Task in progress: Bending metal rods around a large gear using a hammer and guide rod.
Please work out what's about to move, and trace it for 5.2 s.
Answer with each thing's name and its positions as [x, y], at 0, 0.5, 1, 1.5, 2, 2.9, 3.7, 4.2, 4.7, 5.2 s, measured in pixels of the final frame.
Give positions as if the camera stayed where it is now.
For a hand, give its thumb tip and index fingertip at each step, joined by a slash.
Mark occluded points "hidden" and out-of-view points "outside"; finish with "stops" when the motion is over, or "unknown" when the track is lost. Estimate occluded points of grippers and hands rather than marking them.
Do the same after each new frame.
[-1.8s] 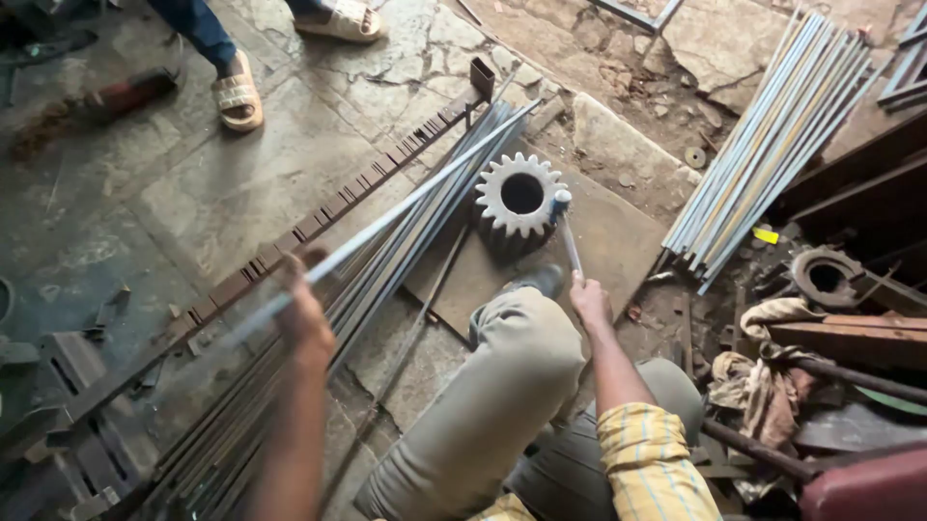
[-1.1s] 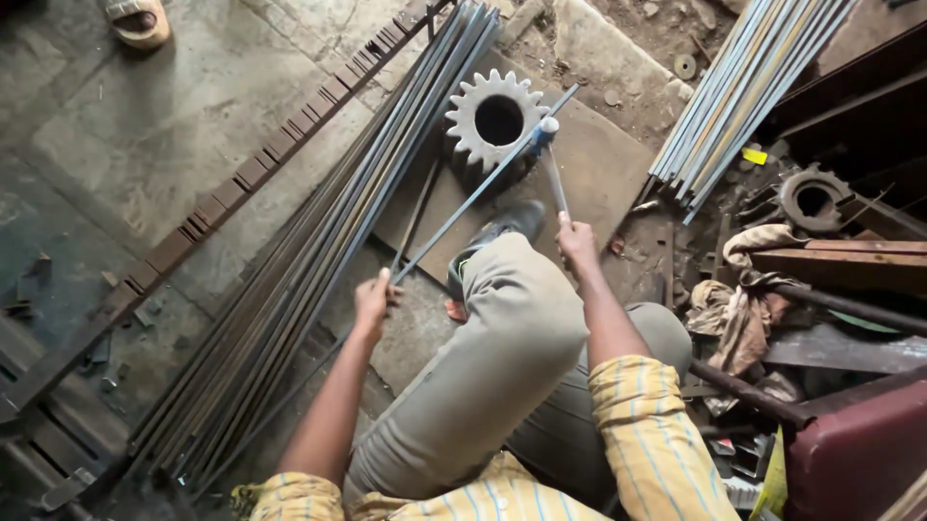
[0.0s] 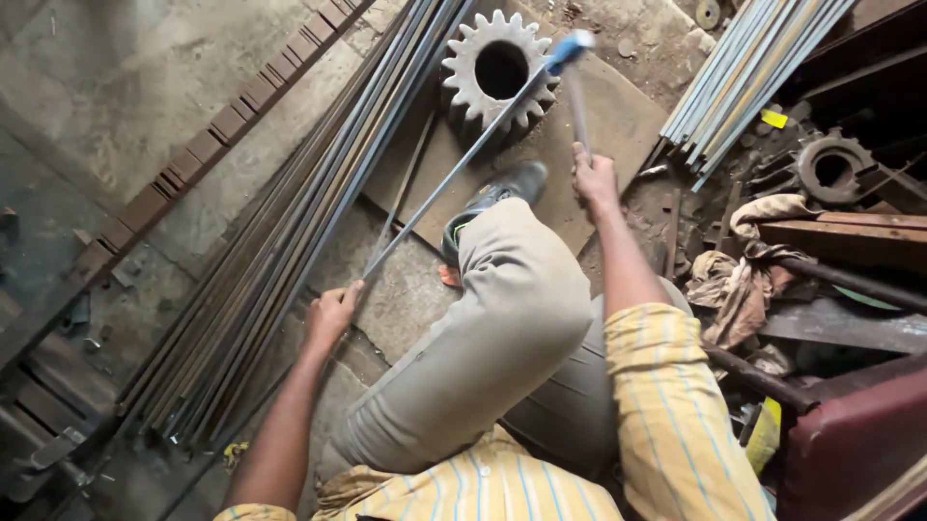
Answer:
blue-headed hammer: [577, 101] [626, 69] [560, 137] [549, 140] [552, 139] [549, 133] [550, 136] [554, 135] [688, 49] [607, 76]
thin square metal rod: [369, 272] [365, 281] [463, 147] [510, 125] [713, 44] [706, 30] [489, 146] [495, 134] [463, 190] [425, 259]
left hand: [358, 282]/[351, 295] [358, 294]/[346, 301] [442, 188]/[430, 172] [460, 202]/[466, 218] [712, 142]/[745, 98] [709, 89]/[753, 136] [442, 217]/[429, 231] [475, 158]/[469, 171] [415, 258]/[413, 272] [397, 300]/[397, 310]
right hand: [576, 143]/[576, 172] [607, 122]/[592, 152] [569, 171]/[567, 207] [560, 180]/[561, 203] [556, 198]/[564, 205] [563, 180]/[560, 208] [566, 175]/[560, 209] [577, 172]/[558, 203] [640, 124]/[616, 131] [604, 134]/[590, 161]

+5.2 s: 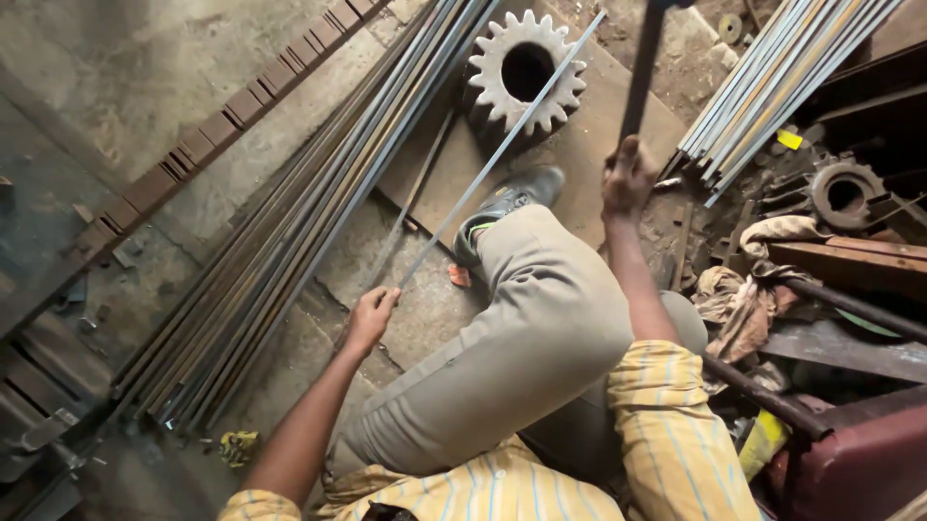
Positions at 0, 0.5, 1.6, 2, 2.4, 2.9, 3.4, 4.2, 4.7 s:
blue-headed hammer: [640, 75] [600, 117] [586, 122] [588, 121] [583, 126] [583, 134] [614, 107] [603, 134] [591, 143]
thin square metal rod: [427, 249] [407, 273] [790, 56] [870, 48] [763, 51] [512, 145] [503, 157] [500, 151] [631, 111]
left hand: [396, 291]/[394, 300] [381, 308]/[377, 322] [781, 144]/[802, 115] [870, 147]/[921, 155] [732, 103]/[798, 126] [446, 223]/[440, 212] [374, 331]/[371, 326] [392, 312]/[385, 305] [598, 186]/[609, 169]
right hand: [630, 138]/[610, 163] [598, 164]/[593, 187] [587, 189]/[586, 184] [591, 182]/[588, 188] [584, 183]/[581, 197] [589, 172]/[579, 210] [618, 161]/[596, 193] [604, 174]/[599, 205] [591, 179]/[589, 207]

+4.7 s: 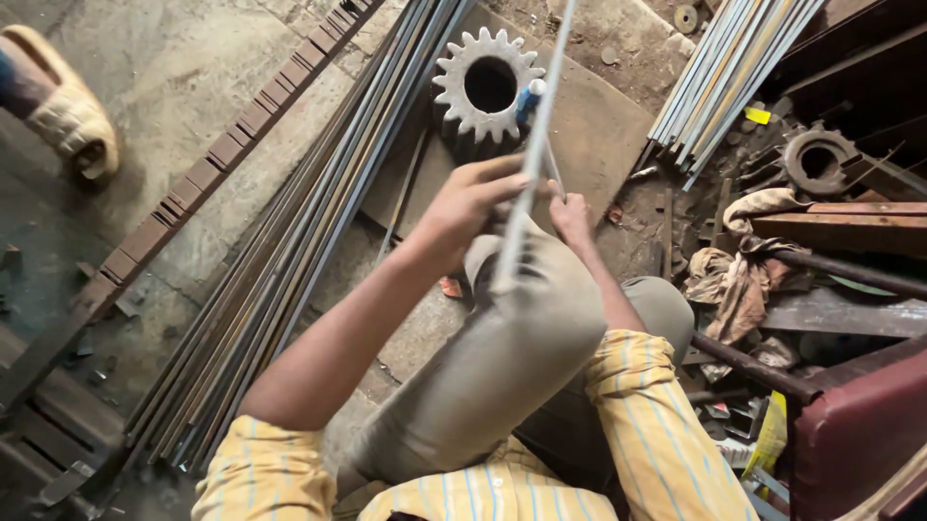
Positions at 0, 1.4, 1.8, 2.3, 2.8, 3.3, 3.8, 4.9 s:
blue-headed hammer: [547, 148] [543, 142] [543, 137] [574, 90] [553, 139] [537, 152] [544, 143] [548, 140]
thin square metal rod: [545, 109] [624, 83] [465, 154] [486, 153] [488, 141] [489, 150] [591, 67] [644, 58]
left hand: [524, 179]/[540, 164] [622, 159]/[666, 180] [409, 270]/[411, 284] [472, 178]/[470, 191] [471, 162]/[468, 173] [432, 258]/[436, 274] [570, 175]/[573, 203] [641, 110]/[707, 146]
right hand: [551, 181]/[557, 208] [550, 181]/[553, 215] [550, 173]/[549, 209] [575, 155]/[559, 181] [550, 183]/[550, 194] [547, 188]/[554, 212] [576, 196]/[552, 212] [559, 208]/[555, 214]

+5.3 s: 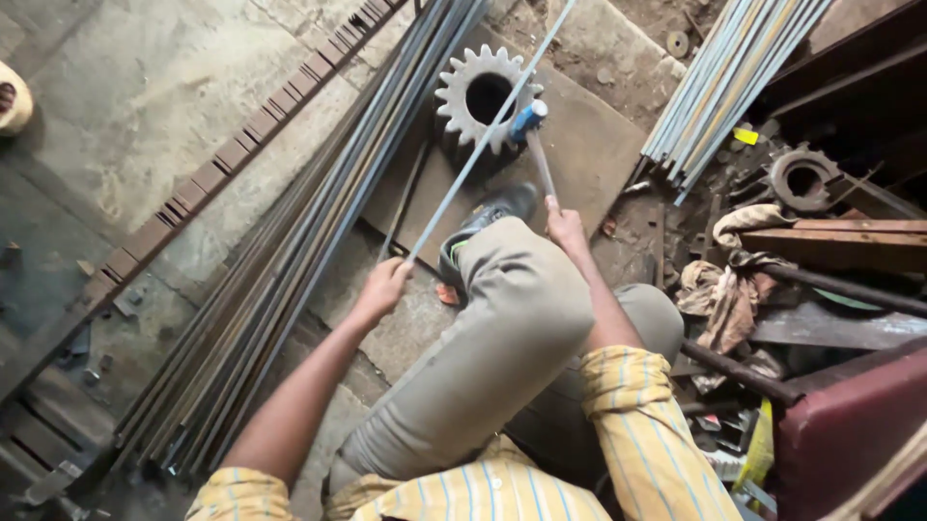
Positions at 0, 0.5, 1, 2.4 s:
blue-headed hammer: [540, 162] [572, 127] [579, 135] [597, 187]
thin square metal rod: [485, 142] [459, 196] [464, 202] [818, 103]
left hand: [409, 263]/[409, 276] [333, 396]/[329, 394] [323, 420]/[318, 416] [669, 70]/[651, 35]
right hand: [550, 196]/[549, 229] [580, 175]/[564, 208] [585, 179]/[585, 209] [586, 206]/[600, 171]

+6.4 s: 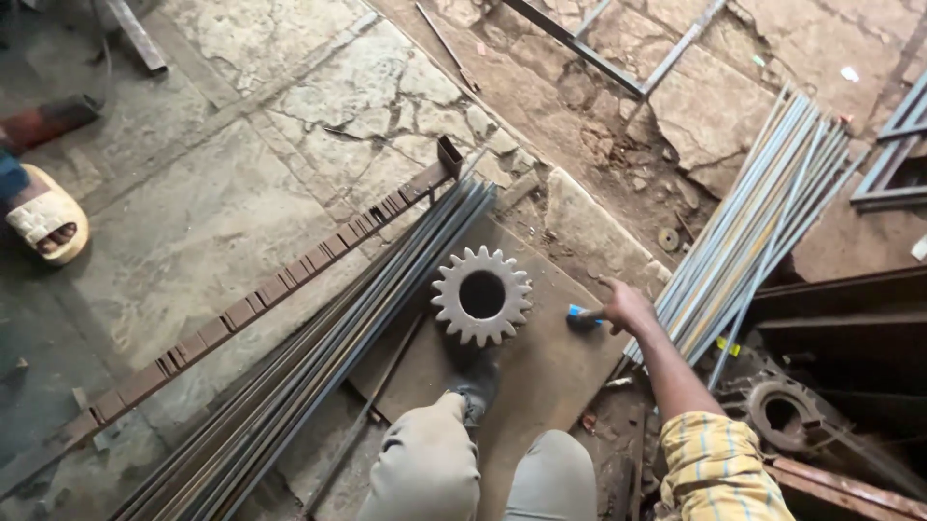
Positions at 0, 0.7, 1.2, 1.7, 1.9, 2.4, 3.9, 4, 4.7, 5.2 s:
blue-headed hammer: [594, 314] [601, 308] [613, 321] [575, 360] [593, 355] [561, 381] [542, 368] [542, 367] [555, 378] [578, 314]
right hand: [585, 316]/[604, 278] [601, 310]/[613, 274] [619, 339]/[615, 305] [574, 379]/[584, 347] [578, 377]/[581, 358] [566, 396]/[556, 376] [542, 393]/[544, 370] [541, 393]/[545, 371] [559, 397]/[564, 372] [585, 336]/[602, 323]

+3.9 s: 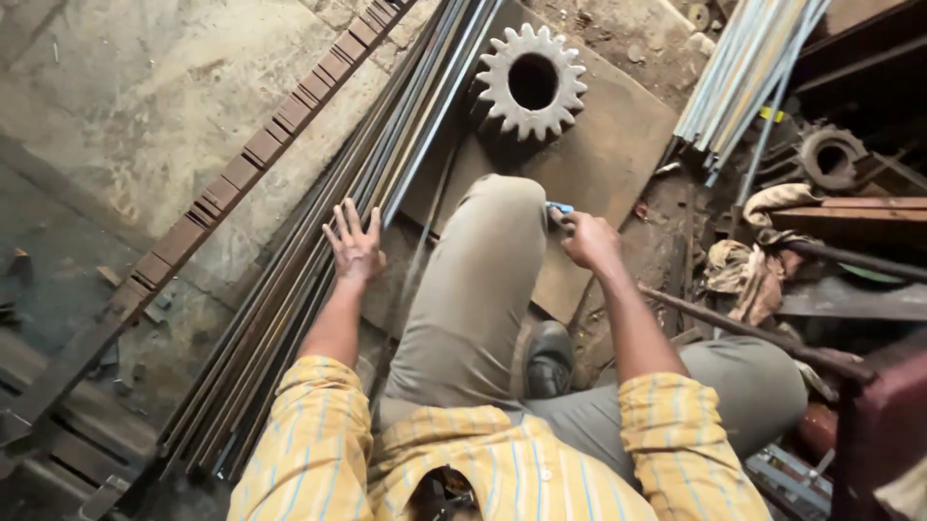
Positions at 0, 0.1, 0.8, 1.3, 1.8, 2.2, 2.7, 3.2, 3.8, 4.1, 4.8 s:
blue-headed hammer: [563, 219] [563, 217] [575, 227] [601, 152] [578, 134] outside outside [579, 83] [582, 131] [580, 164] [572, 209]
thin square metal rod: hidden hidden [374, 233] [368, 224] [361, 251] [344, 299] [352, 261] [358, 266] [479, 118] [476, 110] [503, 93]
left hand: [376, 252]/[373, 206] [380, 248]/[376, 206] [377, 240]/[368, 231] [367, 222]/[361, 230] [353, 266]/[339, 269] [335, 306]/[330, 319] [343, 275]/[339, 285] [357, 270]/[347, 279] [471, 139]/[468, 122] [456, 147]/[456, 129] [468, 136]/[470, 160]
right hand: [567, 244]/[565, 219] [565, 244]/[565, 220] [581, 245]/[583, 219] [611, 176]/[627, 159] [563, 178]/[558, 192] [698, 32]/[658, 49] [630, 22]/[606, 62] [576, 120]/[570, 150] [582, 166]/[583, 189] [580, 195]/[579, 219] [571, 232]/[574, 250]

